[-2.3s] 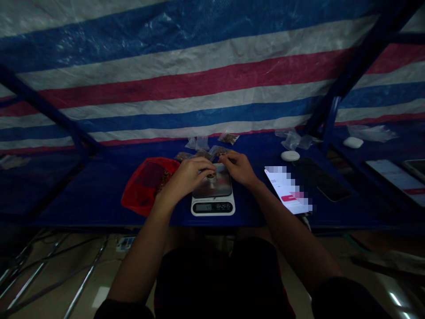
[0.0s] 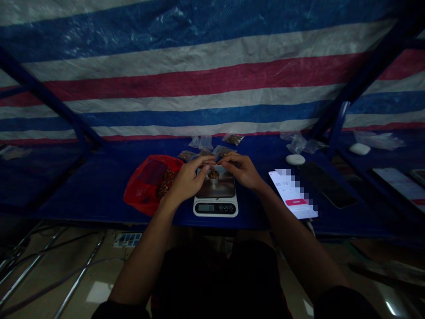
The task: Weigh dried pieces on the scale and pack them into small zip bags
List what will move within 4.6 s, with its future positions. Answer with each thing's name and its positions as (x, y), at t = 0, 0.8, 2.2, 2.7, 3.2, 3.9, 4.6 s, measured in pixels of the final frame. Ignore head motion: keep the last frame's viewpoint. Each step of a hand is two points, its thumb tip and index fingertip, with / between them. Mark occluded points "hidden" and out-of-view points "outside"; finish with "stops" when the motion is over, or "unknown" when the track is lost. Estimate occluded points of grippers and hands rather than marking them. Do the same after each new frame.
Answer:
small clear plastic cup: (214, 179) (214, 179) (214, 179) (214, 179) (214, 179) (216, 172) (219, 170)
small clear zip bag: (187, 156) (187, 156) (192, 157) (195, 154) (188, 150) (202, 172) (204, 171)
left hand: (210, 166)/(216, 158) (203, 177)/(205, 178) (190, 167)/(200, 155) (190, 166)/(199, 153) (196, 158)/(197, 147) (213, 183)/(212, 154) (216, 179)/(212, 157)
right hand: (220, 163)/(217, 166) (220, 162)/(219, 167) (221, 163)/(219, 166) (221, 163)/(219, 167) (217, 180)/(214, 167) (216, 177)/(212, 167) (216, 175)/(212, 166)

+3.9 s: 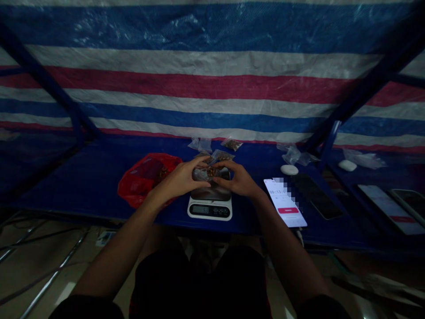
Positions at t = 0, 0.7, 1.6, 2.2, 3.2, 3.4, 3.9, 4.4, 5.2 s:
small clear plastic cup: (214, 175) (217, 173) (201, 156) (206, 157) (212, 179) stops
small clear zip bag: (201, 173) (203, 173) (193, 160) (186, 166) (203, 160) (205, 154) (208, 155) (208, 157) (207, 160)
portion of brown dried pieces: (212, 172) (214, 172) (198, 160) (188, 172) (202, 166) (204, 157) (208, 160) (208, 160) (208, 164)
left hand: (210, 185)/(211, 157) (213, 181)/(211, 159) (198, 166)/(192, 149) (180, 154)/(185, 145) (205, 154)/(210, 143) (211, 162)/(211, 154) (206, 159)/(211, 151) (211, 165)/(213, 155) (203, 150)/(204, 152)
right hand: (214, 179)/(211, 169) (213, 178)/(211, 168) (195, 160)/(194, 147) (205, 165)/(206, 150) (209, 151)/(210, 154) (214, 148)/(215, 152) (217, 146)/(219, 151) (215, 148)/(216, 151) (212, 150)/(213, 154)

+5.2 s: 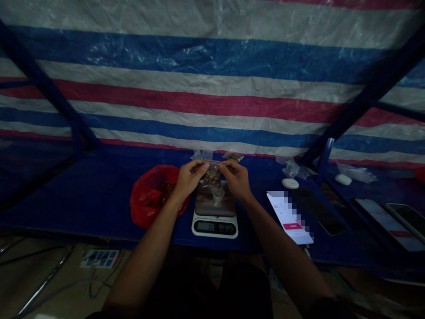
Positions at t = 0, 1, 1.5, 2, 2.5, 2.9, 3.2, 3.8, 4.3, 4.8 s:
small clear zip bag: (212, 175) (211, 176) (212, 177) (213, 175) (211, 166) (225, 157) (217, 158) stops
red plastic bag of dried pieces: (156, 194) (156, 194) (156, 194) (156, 194) (156, 194) (156, 194) (166, 192) (169, 188) stops
portion of brown dried pieces: (212, 177) (212, 179) (212, 179) (213, 178) (210, 170) (214, 163) (217, 159) stops
left hand: (210, 164)/(209, 166) (212, 168)/(213, 169) (212, 168)/(213, 170) (212, 167)/(211, 168) (205, 161)/(204, 158) (148, 180)/(133, 173) (156, 190)/(158, 178) (177, 190)/(182, 186) (192, 187)/(192, 188) (189, 184)/(188, 185)
right hand: (218, 165)/(218, 168) (214, 170)/(214, 173) (214, 170)/(214, 172) (216, 168)/(216, 173) (223, 162)/(222, 167) (224, 162)/(224, 156) (218, 169)/(216, 170) (219, 168)/(217, 167) (219, 169)/(215, 168) (218, 169)/(214, 169)

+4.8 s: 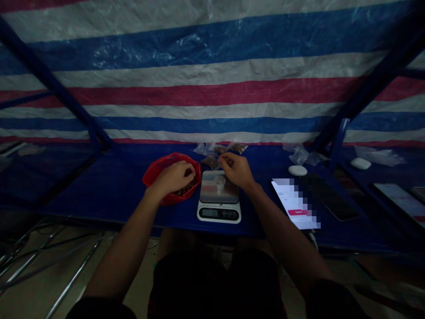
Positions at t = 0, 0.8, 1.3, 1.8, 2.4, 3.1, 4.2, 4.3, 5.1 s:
left hand: (193, 175)/(192, 176) (187, 186)/(192, 184) (185, 181)/(190, 181) (198, 174)/(206, 174) (220, 180)/(228, 183) (220, 181)/(227, 181) (209, 179)/(210, 181) (213, 175)/(215, 177) (193, 184)/(198, 183)

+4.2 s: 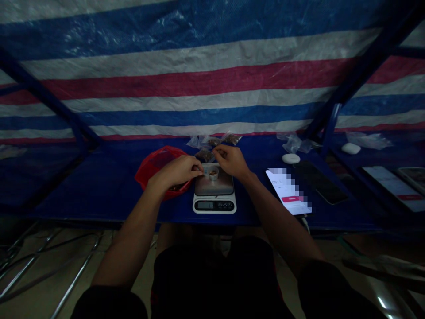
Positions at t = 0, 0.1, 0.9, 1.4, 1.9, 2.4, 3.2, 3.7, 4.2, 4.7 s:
left hand: (202, 172)/(204, 174) (206, 168)/(208, 170) (186, 178)/(192, 177) (182, 176)/(188, 176) (181, 174)/(186, 174) (183, 173)/(187, 173) (211, 171)/(221, 174) (215, 171)/(222, 170) (176, 174)/(182, 173) (187, 171)/(184, 171)

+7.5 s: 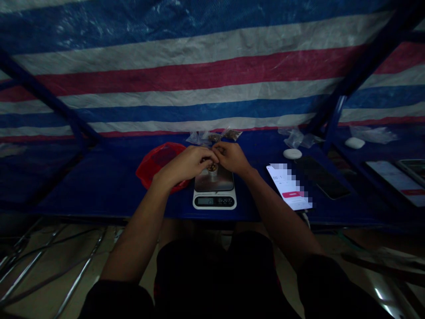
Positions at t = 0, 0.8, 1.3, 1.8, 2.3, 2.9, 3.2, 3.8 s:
left hand: (211, 162)/(221, 165) (203, 157)/(209, 158) (190, 179)/(194, 177) (197, 174)/(197, 174) (204, 180)/(206, 180) (210, 166)/(213, 165) (210, 163)/(214, 164) (179, 176)/(183, 176)
right hand: (213, 150)/(210, 153) (213, 150)/(211, 152) (213, 151)/(211, 153) (213, 151)/(211, 153) (213, 151)/(211, 153) (213, 151)/(211, 153) (213, 151)/(211, 153) (227, 169)/(227, 170)

